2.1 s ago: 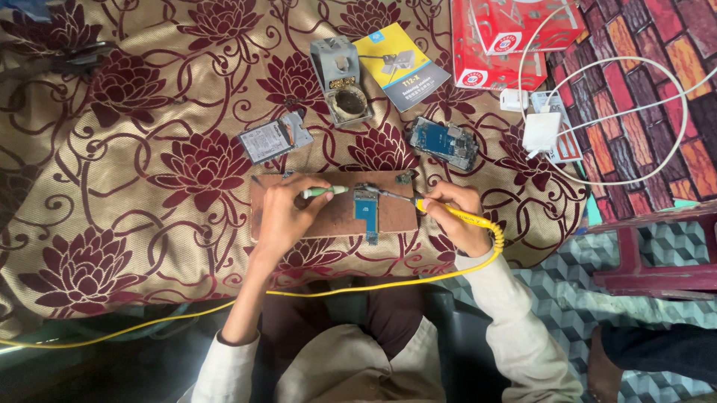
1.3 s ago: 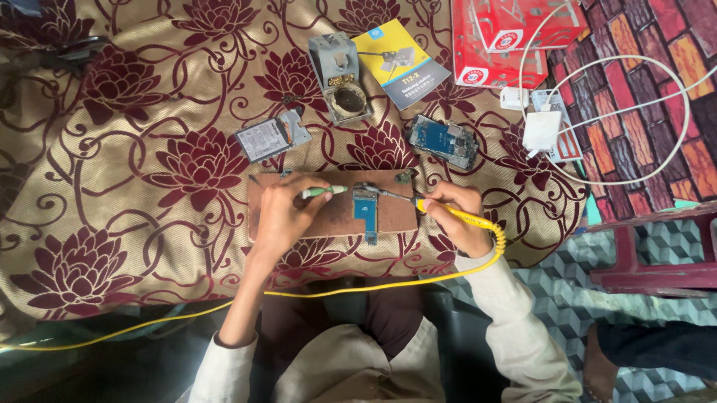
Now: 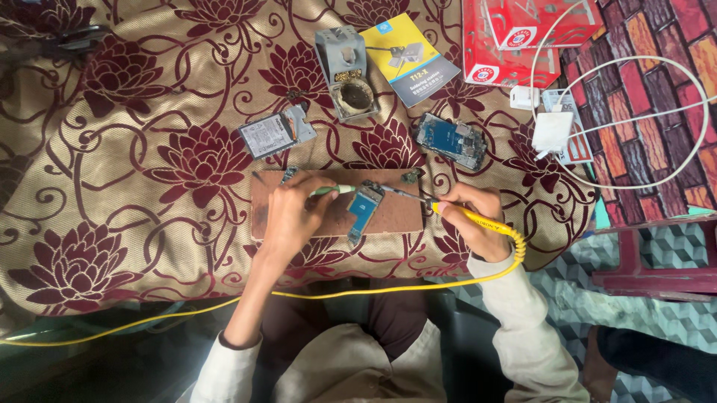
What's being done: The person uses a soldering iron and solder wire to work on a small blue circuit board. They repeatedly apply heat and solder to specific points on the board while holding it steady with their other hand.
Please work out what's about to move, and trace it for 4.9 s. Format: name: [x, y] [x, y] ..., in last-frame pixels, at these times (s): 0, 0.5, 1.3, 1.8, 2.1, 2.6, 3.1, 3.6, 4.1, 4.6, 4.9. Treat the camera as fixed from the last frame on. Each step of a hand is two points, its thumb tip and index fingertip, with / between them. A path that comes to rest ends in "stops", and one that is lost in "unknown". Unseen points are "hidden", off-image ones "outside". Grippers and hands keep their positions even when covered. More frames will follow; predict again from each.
yellow soldering iron: [439, 207] [443, 203] [446, 199] [446, 199] [450, 194] [442, 200] [420, 232] [415, 233] [422, 231] [421, 233] [415, 234]
thin green-tipped hand tool: [327, 190] [339, 191] [341, 190] stops
left hand: [334, 194]/[332, 186] [333, 196]/[338, 186] [332, 196]/[337, 187] [329, 197]/[337, 186] [327, 199]/[337, 188] [325, 199]/[338, 187] [326, 201]/[339, 186] [323, 203]/[338, 189] stops
right hand: [441, 206]/[446, 209] [447, 201]/[448, 206] [453, 196]/[455, 205] [453, 197]/[456, 205] [461, 193]/[458, 199] [448, 198]/[448, 205] [410, 231]/[414, 230] stops

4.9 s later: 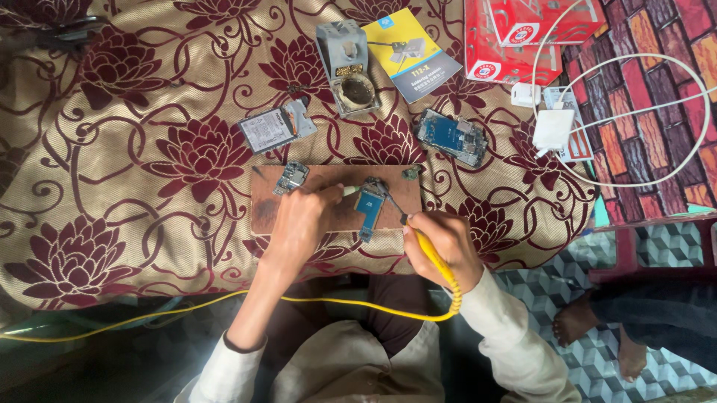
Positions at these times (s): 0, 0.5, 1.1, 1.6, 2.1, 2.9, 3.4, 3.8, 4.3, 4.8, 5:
yellow soldering iron: [417, 232] [401, 248] [424, 236] [428, 219] [433, 215] [427, 237] [414, 259] [409, 265] [422, 251] [440, 229] [439, 229]
small blue L-shaped circuit board: [370, 205] [371, 204] [370, 204] [370, 205] [370, 205] [362, 204] [364, 201] [367, 188] [370, 185] stops
left hand: [322, 204]/[339, 188] [324, 210]/[340, 190] [330, 207]/[339, 197] [329, 210]/[340, 195] [331, 208]/[339, 196] [342, 205]/[342, 199] [339, 214]/[346, 199] [320, 211]/[331, 200] [327, 211]/[334, 201] stops
right hand: [409, 230]/[413, 230] [394, 245]/[397, 237] [420, 234]/[423, 233] [431, 219]/[434, 222] [439, 216]/[442, 222] [427, 238]/[435, 243] [409, 262]/[414, 259] [402, 269]/[405, 257] [420, 254]/[427, 259] [446, 228]/[453, 234] [445, 227]/[452, 236]

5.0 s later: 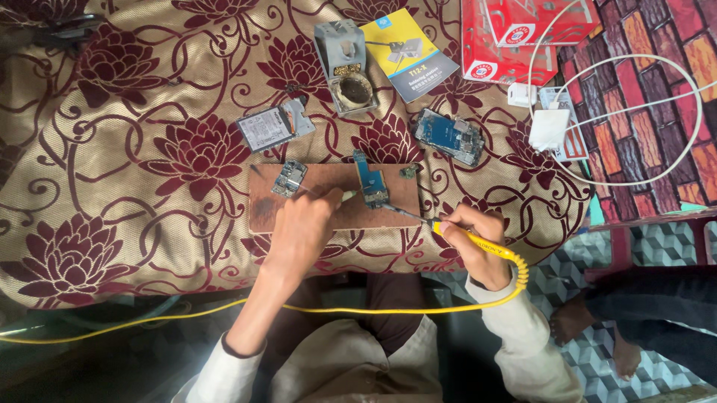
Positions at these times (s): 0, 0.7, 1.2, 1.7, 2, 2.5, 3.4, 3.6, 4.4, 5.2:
thin green-tipped hand tool: [344, 196] [348, 208] [344, 207] [345, 209] [343, 210] [342, 210] [341, 211] [341, 210] [340, 210] [346, 206]
left hand: [328, 210]/[336, 198] [321, 227]/[346, 203] [315, 223]/[338, 203] [317, 225]/[339, 204] [318, 222]/[339, 205] [318, 221]/[337, 205] [320, 221]/[335, 206] [318, 223]/[334, 207] [316, 219]/[331, 206] [335, 213]/[337, 204]

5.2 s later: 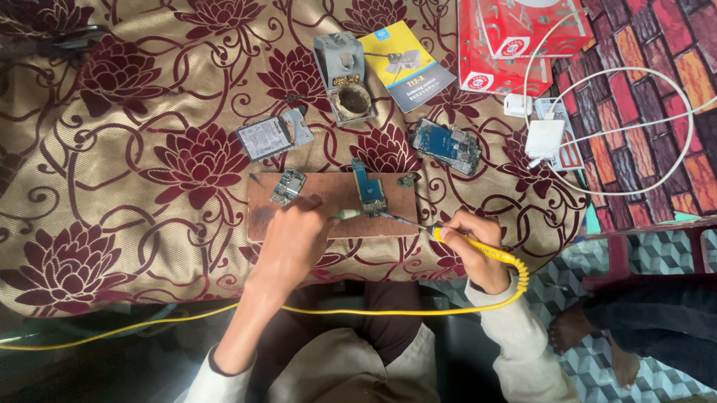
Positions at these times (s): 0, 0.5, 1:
left hand: [332, 221]/[334, 212] [318, 235]/[339, 215] [317, 233]/[339, 213]

